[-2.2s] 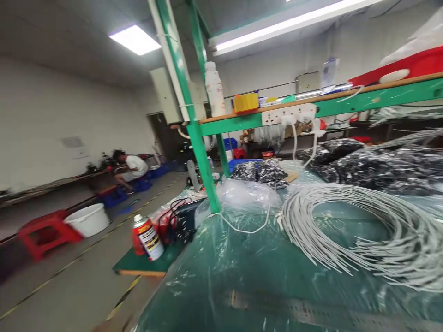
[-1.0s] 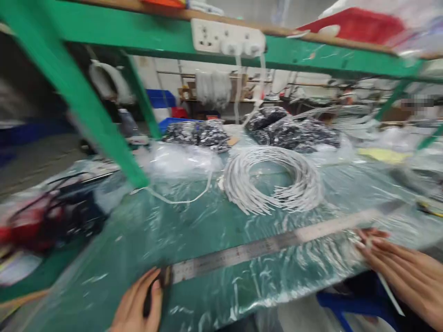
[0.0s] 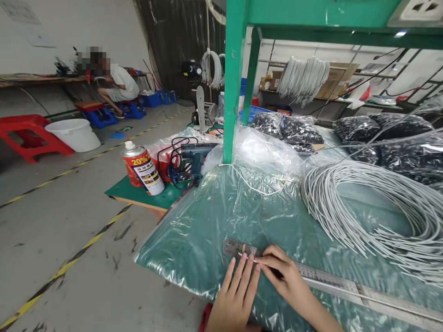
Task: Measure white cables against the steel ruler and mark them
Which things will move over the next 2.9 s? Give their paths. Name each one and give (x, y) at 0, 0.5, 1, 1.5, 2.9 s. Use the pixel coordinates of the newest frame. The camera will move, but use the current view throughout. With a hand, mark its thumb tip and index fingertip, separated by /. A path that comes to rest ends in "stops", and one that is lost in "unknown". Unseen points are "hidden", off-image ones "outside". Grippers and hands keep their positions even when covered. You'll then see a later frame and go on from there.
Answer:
left hand: (265, 314)/(258, 268) (241, 291)/(254, 264) (242, 290)/(254, 263) (242, 290)/(256, 263) (243, 285)/(258, 261)

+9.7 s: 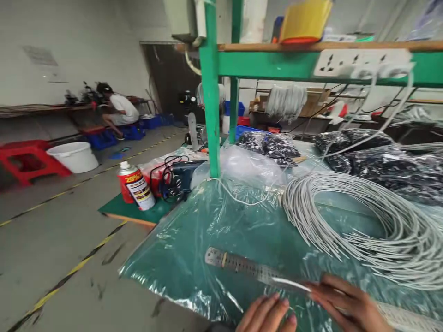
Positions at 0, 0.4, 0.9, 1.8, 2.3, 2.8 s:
white cable: (299, 286) (241, 267) stops
left hand: (285, 324)/(291, 309) (239, 315)/(242, 288) (248, 306)/(238, 270) (245, 308)/(238, 271) (242, 305)/(238, 272) (250, 321)/(238, 271)
right hand: (320, 302)/(305, 286) (248, 270)/(246, 274) (247, 274)/(245, 280) (250, 269)/(246, 276) (250, 270)/(247, 275) (241, 301)/(244, 265)

